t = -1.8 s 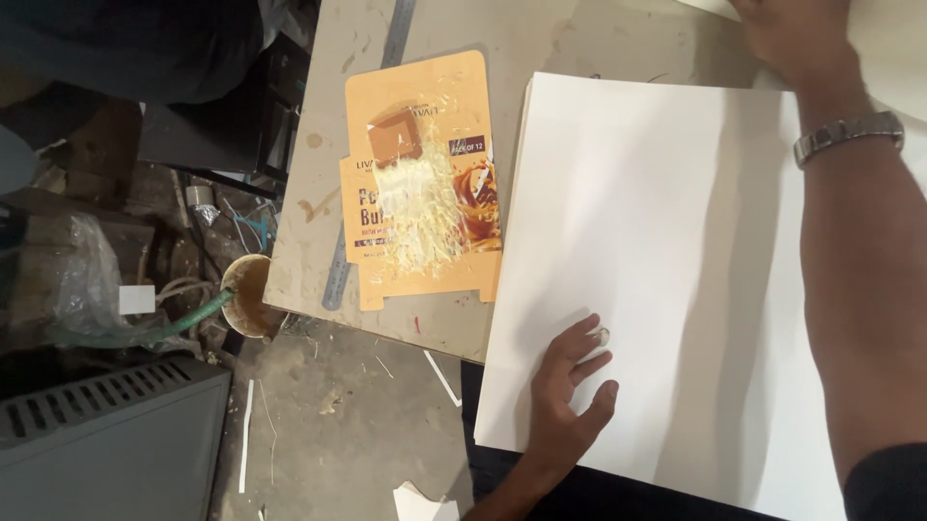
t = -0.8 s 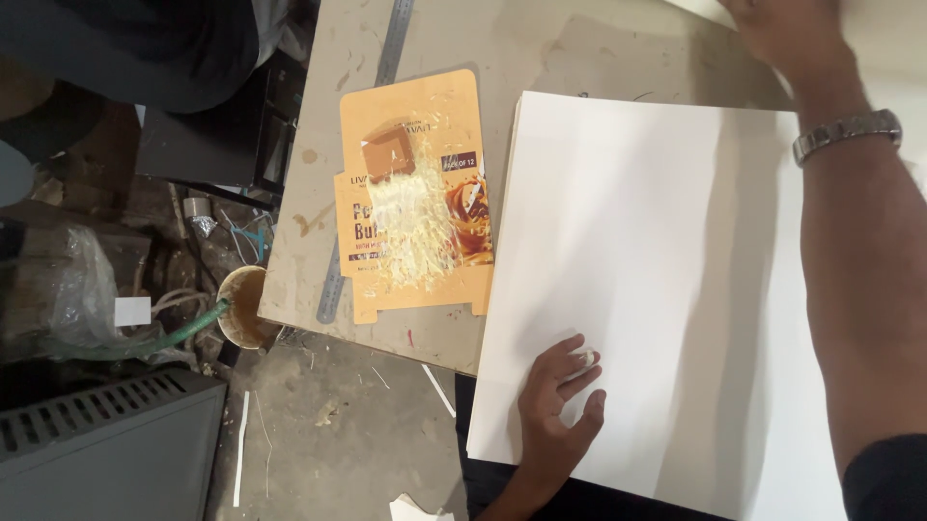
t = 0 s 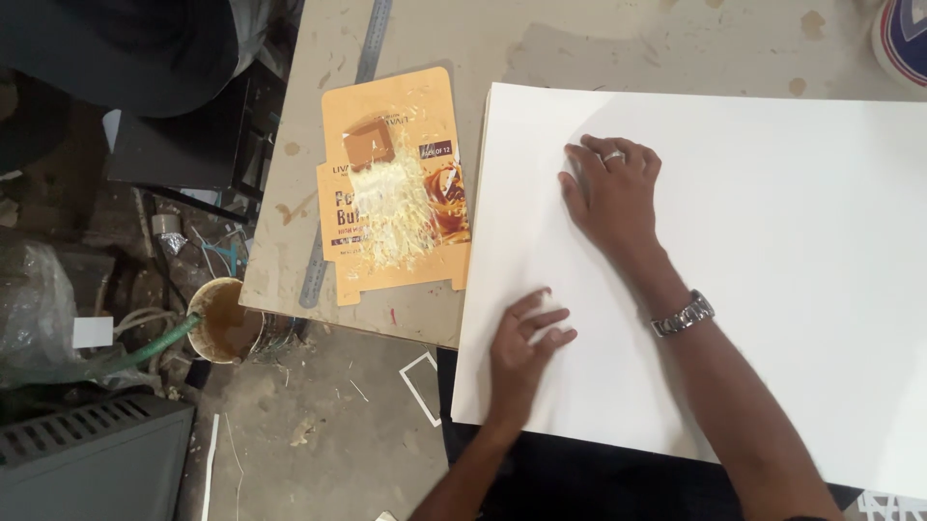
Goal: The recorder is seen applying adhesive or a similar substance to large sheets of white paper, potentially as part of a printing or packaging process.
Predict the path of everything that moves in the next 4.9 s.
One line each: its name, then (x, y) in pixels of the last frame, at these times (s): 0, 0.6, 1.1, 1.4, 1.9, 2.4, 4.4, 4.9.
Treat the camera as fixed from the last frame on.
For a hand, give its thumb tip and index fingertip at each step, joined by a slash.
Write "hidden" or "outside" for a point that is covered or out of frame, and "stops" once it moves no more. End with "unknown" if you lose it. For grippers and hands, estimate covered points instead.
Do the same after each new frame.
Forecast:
left hand: (556, 328)/(543, 296) (489, 117)/(494, 95) (493, 104)/(500, 87) (495, 114)/(501, 105) (496, 101)/(506, 91) (487, 160)/(497, 153) (457, 230)/(473, 188) (494, 114)/(491, 93)

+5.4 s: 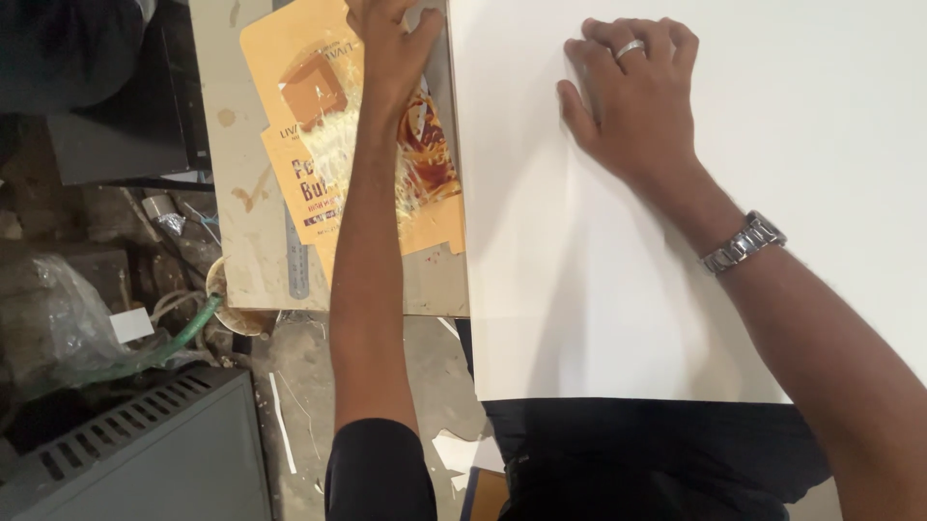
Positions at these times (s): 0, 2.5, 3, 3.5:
left hand: (434, 15)/outside (438, 249)/(462, 237) (340, 189)/(313, 152) (337, 208)/(328, 190)

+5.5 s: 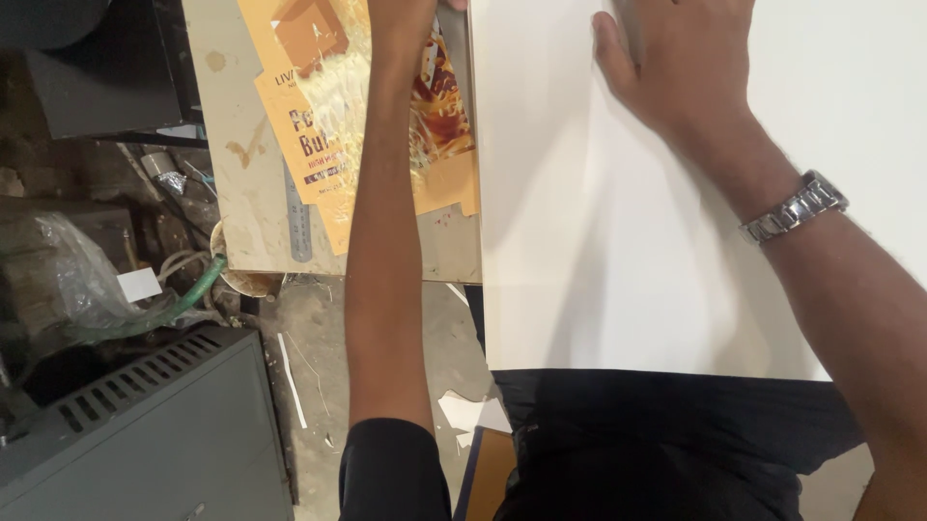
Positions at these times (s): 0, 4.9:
left hand: outside/(450, 2) (605, 385)/(645, 343)
right hand: (615, 33)/outside (660, 80)/(672, 70)

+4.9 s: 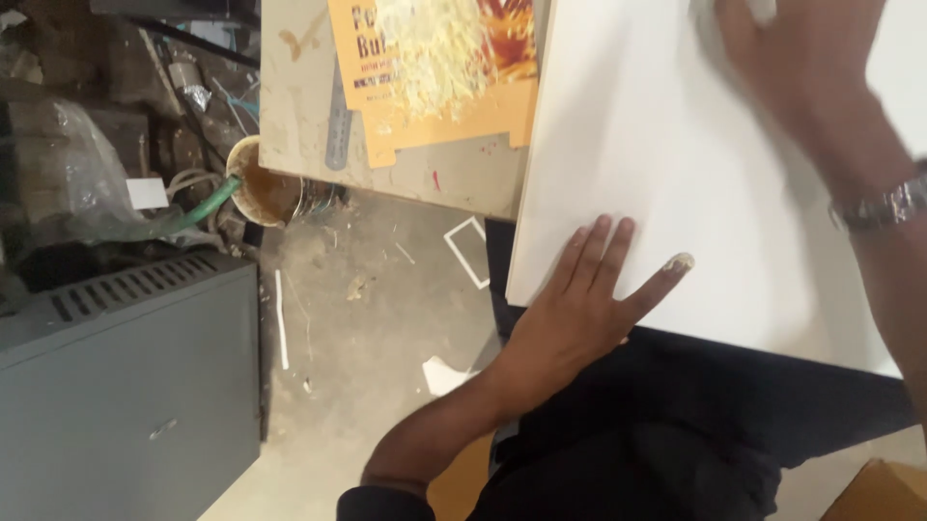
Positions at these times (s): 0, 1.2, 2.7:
large white paper sheet: (739, 166) (684, 27) outside
left hand: (625, 310)/(682, 255) (460, 175)/(449, 139) (411, 44)/outside
right hand: (743, 4)/outside (574, 158)/(596, 97) outside

